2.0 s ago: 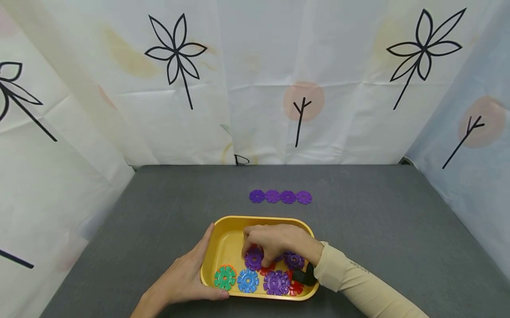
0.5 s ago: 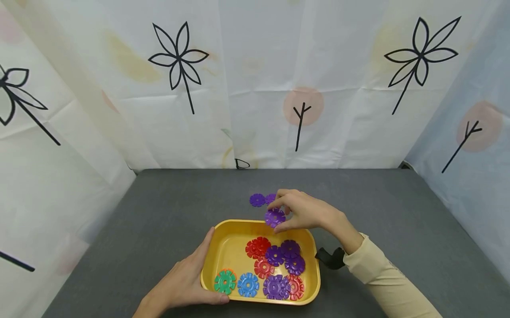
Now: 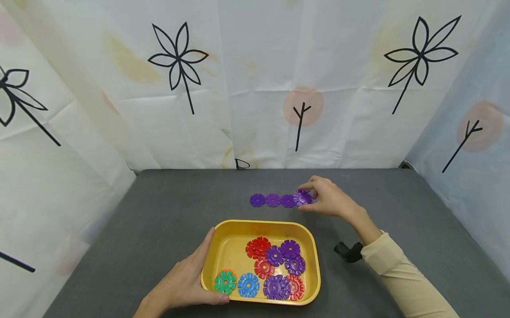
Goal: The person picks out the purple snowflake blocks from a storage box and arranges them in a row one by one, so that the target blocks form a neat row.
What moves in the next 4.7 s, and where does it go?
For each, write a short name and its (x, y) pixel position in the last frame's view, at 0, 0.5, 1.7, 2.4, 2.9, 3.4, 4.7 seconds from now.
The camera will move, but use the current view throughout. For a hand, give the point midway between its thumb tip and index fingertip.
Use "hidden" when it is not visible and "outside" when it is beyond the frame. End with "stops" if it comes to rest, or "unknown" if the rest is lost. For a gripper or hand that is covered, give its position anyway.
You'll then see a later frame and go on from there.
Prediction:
purple snowflake block: (303, 198) (322, 197) (320, 200) stops
right hand: (298, 202) (318, 199) (318, 200) (317, 199) (304, 196) (272, 211) (263, 256)

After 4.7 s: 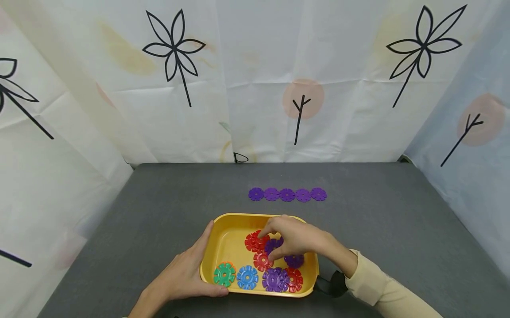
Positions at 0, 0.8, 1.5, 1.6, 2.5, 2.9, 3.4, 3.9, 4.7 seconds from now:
purple snowflake block: (273, 247) (275, 249) (269, 252) (269, 253) (268, 255) (268, 243) (292, 207) (327, 187) (334, 193)
right hand: (262, 251) (270, 255) (266, 258) (266, 257) (264, 260) (265, 248) (290, 211) (323, 190) (333, 195)

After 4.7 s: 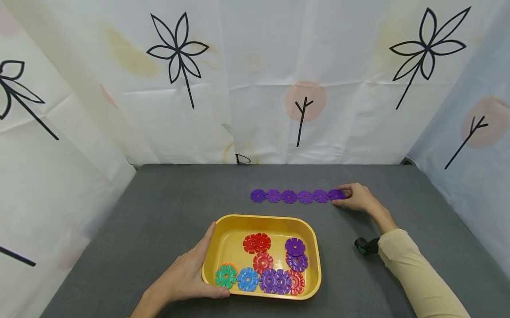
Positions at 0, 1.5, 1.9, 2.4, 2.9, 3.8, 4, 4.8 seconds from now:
purple snowflake block: (270, 281) (270, 281) (270, 281) (270, 281) (271, 281) (266, 259) stops
right hand: (335, 197) (321, 194) (289, 212) (264, 260) (267, 290) (264, 264) (262, 264) (258, 266)

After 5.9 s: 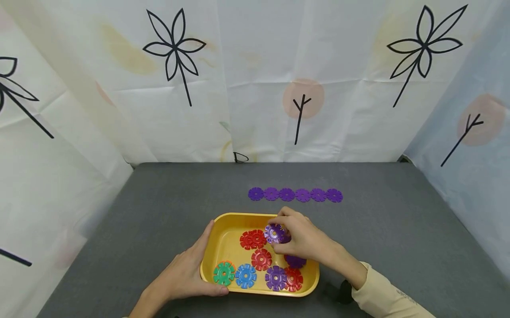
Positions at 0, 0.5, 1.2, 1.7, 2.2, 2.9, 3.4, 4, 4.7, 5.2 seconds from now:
purple snowflake block: (276, 233) (305, 201) (349, 190) (352, 193) stops
right hand: (269, 238) (301, 204) (346, 192) (352, 195) (350, 195) (348, 193) (318, 195) (270, 248) (271, 286) (270, 284)

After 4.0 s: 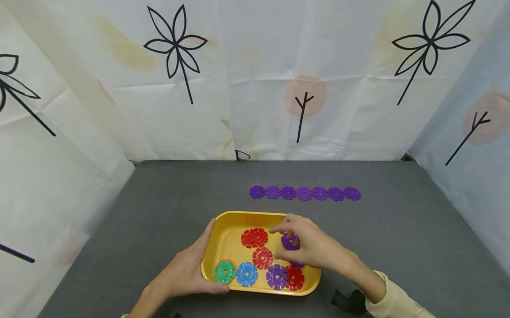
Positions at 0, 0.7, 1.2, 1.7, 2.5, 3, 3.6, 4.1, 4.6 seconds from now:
purple snowflake block: (277, 276) (277, 277) (276, 275) (276, 265) (283, 234) (309, 207) (358, 189) (370, 193) (370, 192)
right hand: (271, 248) (272, 285) (271, 283) (272, 272) (278, 237) (306, 209) (356, 190) (371, 193) (372, 194)

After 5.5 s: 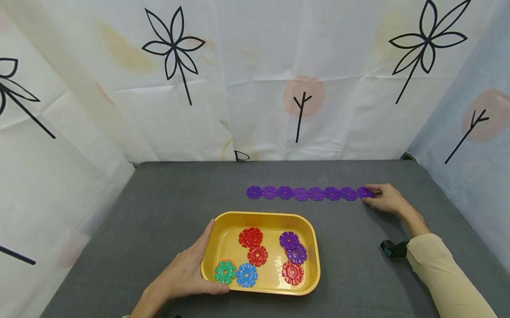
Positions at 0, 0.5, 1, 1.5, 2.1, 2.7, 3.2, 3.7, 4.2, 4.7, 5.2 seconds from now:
purple snowflake block: (289, 240) (289, 240) (289, 240) (289, 240) (289, 240) (286, 242) (280, 247) (278, 247) (277, 247) (275, 243) (283, 229)
right hand: (367, 194) (364, 196) (361, 196) (350, 189) (295, 212) (272, 249) (275, 255) (274, 253) (272, 253) (271, 247) (279, 232)

